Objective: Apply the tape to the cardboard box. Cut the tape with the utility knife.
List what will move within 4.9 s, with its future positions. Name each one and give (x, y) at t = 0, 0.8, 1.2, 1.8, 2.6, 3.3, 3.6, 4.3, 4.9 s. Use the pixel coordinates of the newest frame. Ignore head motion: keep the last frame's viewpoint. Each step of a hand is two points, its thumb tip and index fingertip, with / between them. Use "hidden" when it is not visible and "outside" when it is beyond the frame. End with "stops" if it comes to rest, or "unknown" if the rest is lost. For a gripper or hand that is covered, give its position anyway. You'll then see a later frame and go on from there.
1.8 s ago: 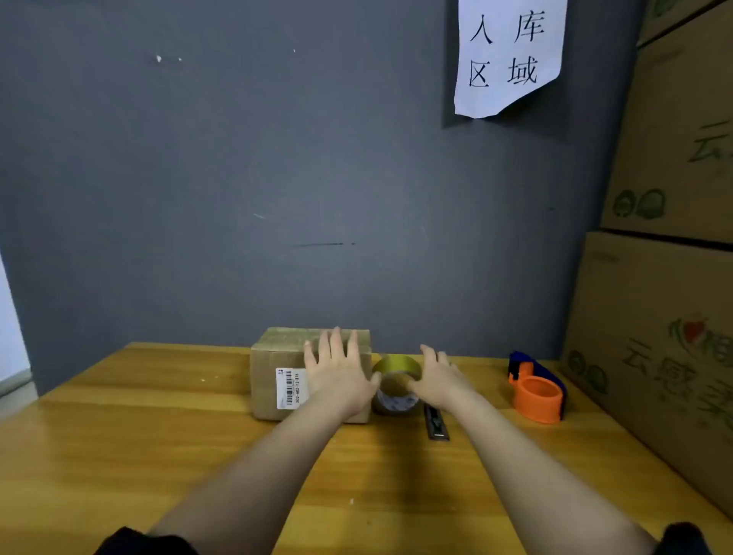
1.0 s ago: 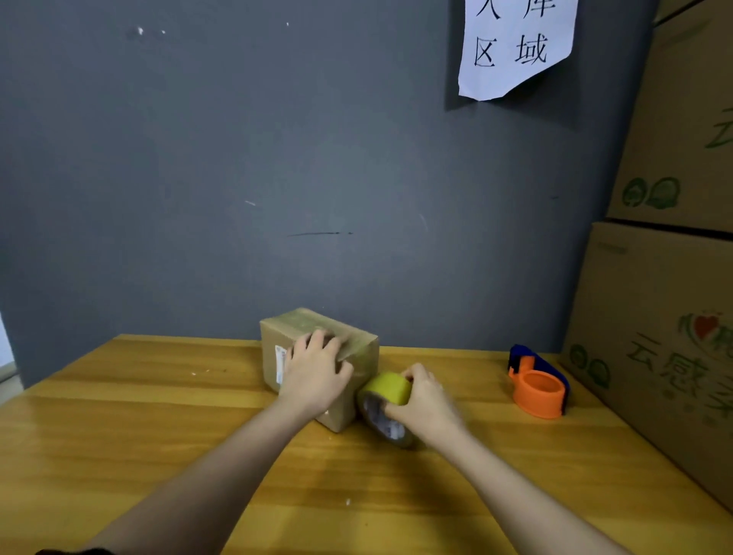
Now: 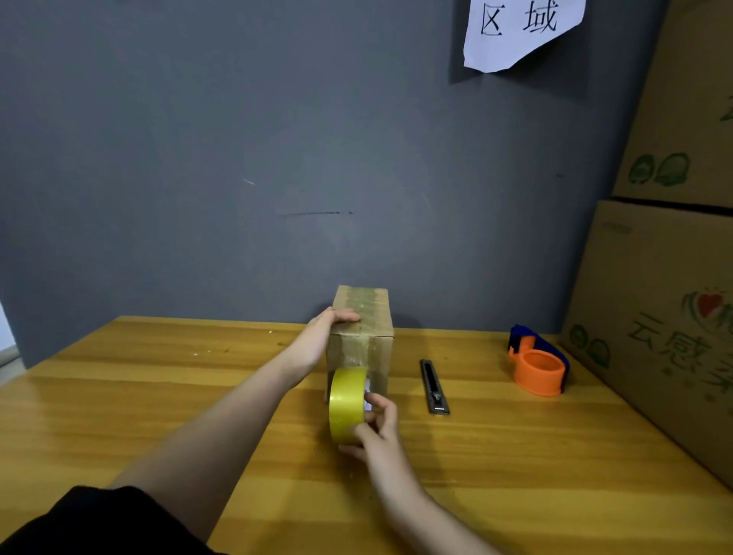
black utility knife: (433, 387) (435, 388) (444, 399) (460, 415) (460, 415) (467, 426) (476, 410) (428, 400) (406, 376)
left hand: (335, 312)/(364, 318) (438, 392)/(439, 387) (436, 390)/(446, 393) (441, 401)/(453, 401) (447, 406)/(465, 405) (453, 411)/(475, 414) (458, 410)/(476, 396) (361, 376)/(336, 320) (356, 384)/(331, 318)
right hand: (350, 426)/(358, 393) (451, 384)/(447, 374) (446, 394)/(442, 396) (465, 426)/(451, 414) (461, 420)/(471, 443) (464, 411)/(451, 430) (472, 398)/(458, 415) (430, 387)/(413, 405) (403, 376)/(415, 371)

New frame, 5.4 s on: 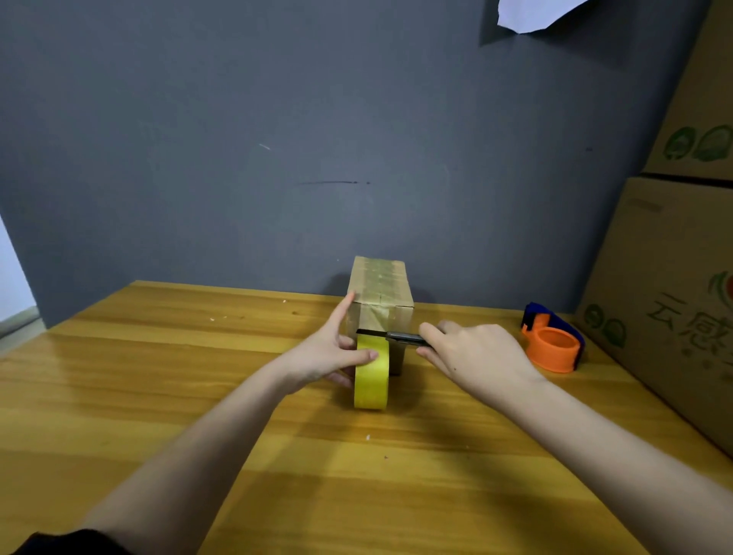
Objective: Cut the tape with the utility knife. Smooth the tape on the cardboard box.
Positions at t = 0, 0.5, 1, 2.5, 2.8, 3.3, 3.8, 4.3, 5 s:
yellowish tape roll: (371, 372) (373, 372) (372, 373) (485, 391) (488, 391) stops
black utility knife: (417, 340) (410, 340) (422, 342) (563, 414) (564, 416) (567, 429) stops
left hand: (381, 354)/(355, 287) (383, 354)/(358, 288) (381, 354)/(356, 289) (522, 446)/(515, 423) (531, 438)/(523, 418) (435, 345)/(440, 329) (359, 302)/(373, 278) (370, 296)/(380, 291) (371, 308)/(378, 289)
right hand: (414, 346)/(427, 333) (426, 362)/(437, 349) (439, 367)/(449, 351) (555, 418)/(567, 407) (551, 413)/(570, 407) (469, 343)/(463, 348) (378, 312)/(377, 334) (375, 321)/(367, 337) (372, 343)/(387, 365)

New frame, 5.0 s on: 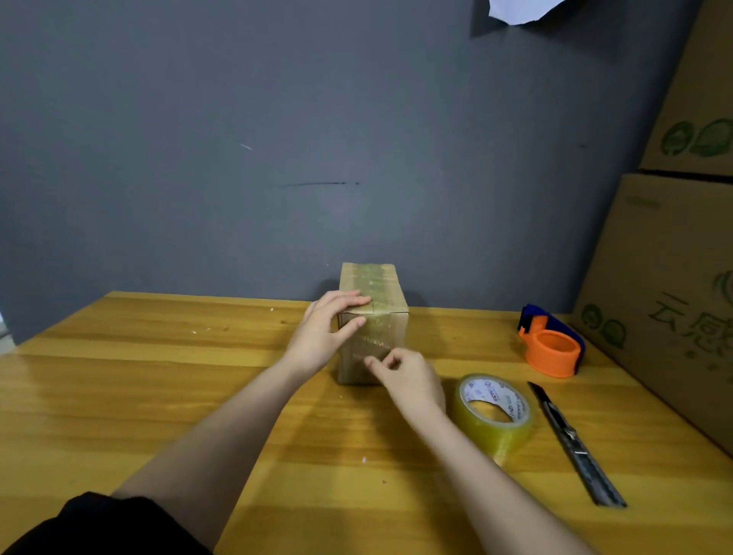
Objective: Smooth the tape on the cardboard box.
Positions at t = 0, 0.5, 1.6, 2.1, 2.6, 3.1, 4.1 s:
left hand: (364, 317)/(371, 297) (365, 330)/(371, 293) (376, 335)/(371, 297) (367, 311)/(374, 298) (365, 338)/(370, 295) (362, 315)/(372, 296) (356, 356)/(363, 282)
right hand: (366, 354)/(382, 378) (368, 324)/(380, 293) (380, 329)/(383, 292) (373, 310)/(380, 296) (372, 337)/(383, 293) (367, 311)/(380, 295) (376, 358)/(391, 282)

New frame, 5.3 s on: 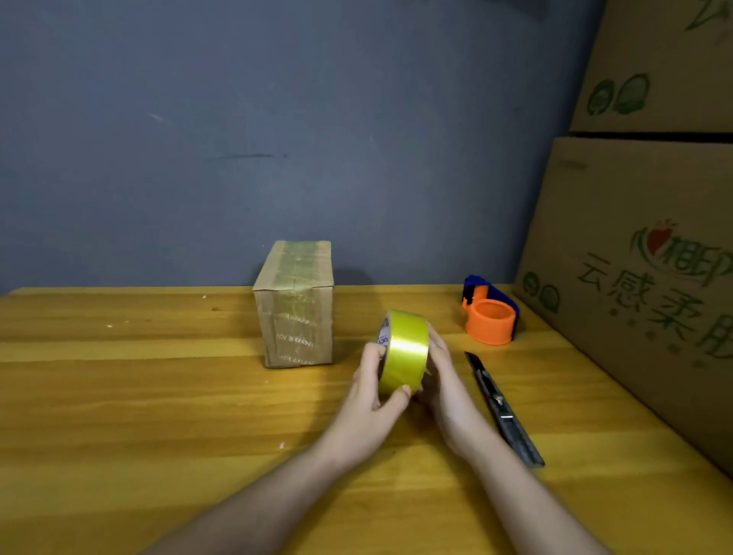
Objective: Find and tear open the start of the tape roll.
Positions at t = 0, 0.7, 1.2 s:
left hand: (411, 385)/(406, 364) (381, 359)/(407, 361) (390, 372)/(410, 348)
right hand: (416, 336)/(412, 315) (395, 367)/(415, 312) (401, 361)/(411, 317)

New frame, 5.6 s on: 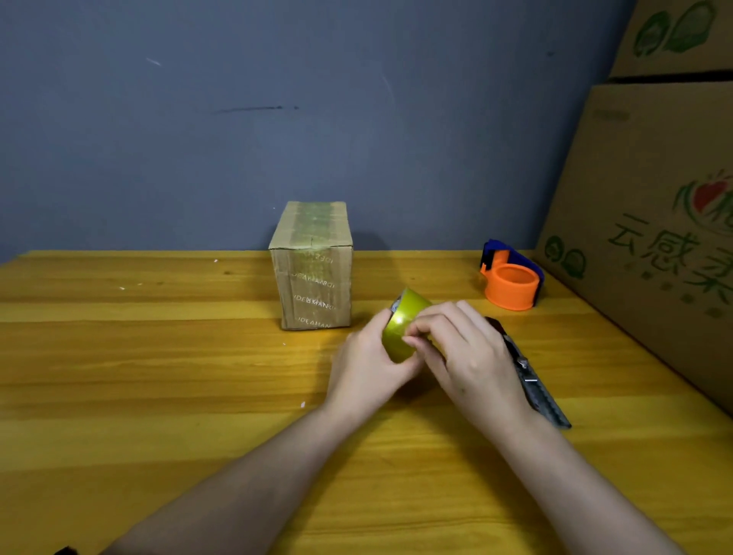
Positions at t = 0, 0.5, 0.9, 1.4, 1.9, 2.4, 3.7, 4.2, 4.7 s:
yellowish tape roll: (409, 326) (410, 326) (419, 331) (411, 323) (402, 350) (387, 366) (393, 363) (393, 381) (414, 391)
left hand: (424, 347)/(408, 333) (430, 352)/(415, 338) (437, 341)/(432, 339) (429, 327)/(416, 321) (413, 322)/(415, 337) (401, 345)/(401, 358) (418, 327)/(414, 349) (420, 315)/(403, 331) (419, 267)/(413, 242)
right hand: (409, 327)/(417, 329) (417, 326)/(422, 322) (443, 317)/(447, 314) (425, 327)/(425, 323) (430, 282)/(429, 279) (416, 292)/(422, 289) (434, 237)/(437, 237) (425, 232)/(426, 233) (413, 242)/(411, 234)

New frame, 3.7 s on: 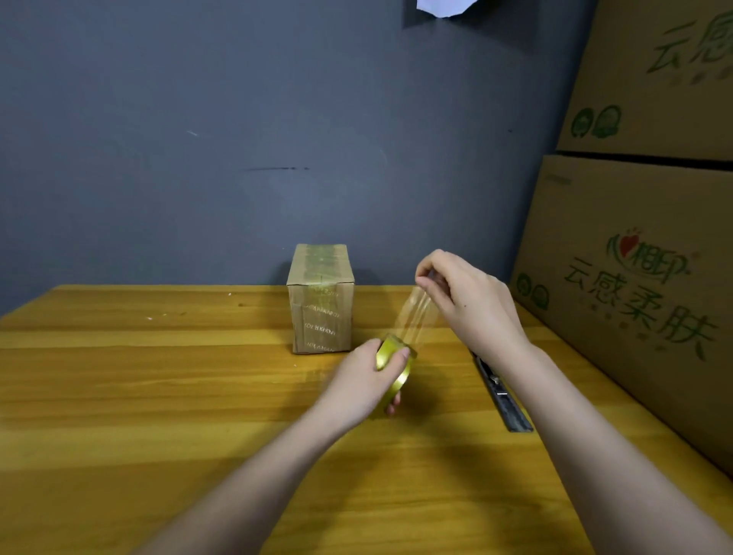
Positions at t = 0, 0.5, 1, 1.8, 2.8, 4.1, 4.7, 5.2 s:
yellowish tape roll: (389, 373) (390, 387) (405, 393) (400, 388) (390, 387) stops
left hand: (408, 345)/(405, 363) (409, 337)/(396, 351) (408, 300)/(404, 281) (408, 285)/(408, 290) (396, 278)/(401, 289) (406, 295)/(408, 279) (403, 287)/(405, 289) (377, 269)/(373, 277)
right hand: (418, 278)/(421, 278) (411, 275)/(413, 276) (404, 282)/(402, 275) (424, 288)/(423, 287) (420, 295)/(416, 283) (417, 287)/(416, 289) (414, 288)/(413, 283) (426, 285)/(421, 291)

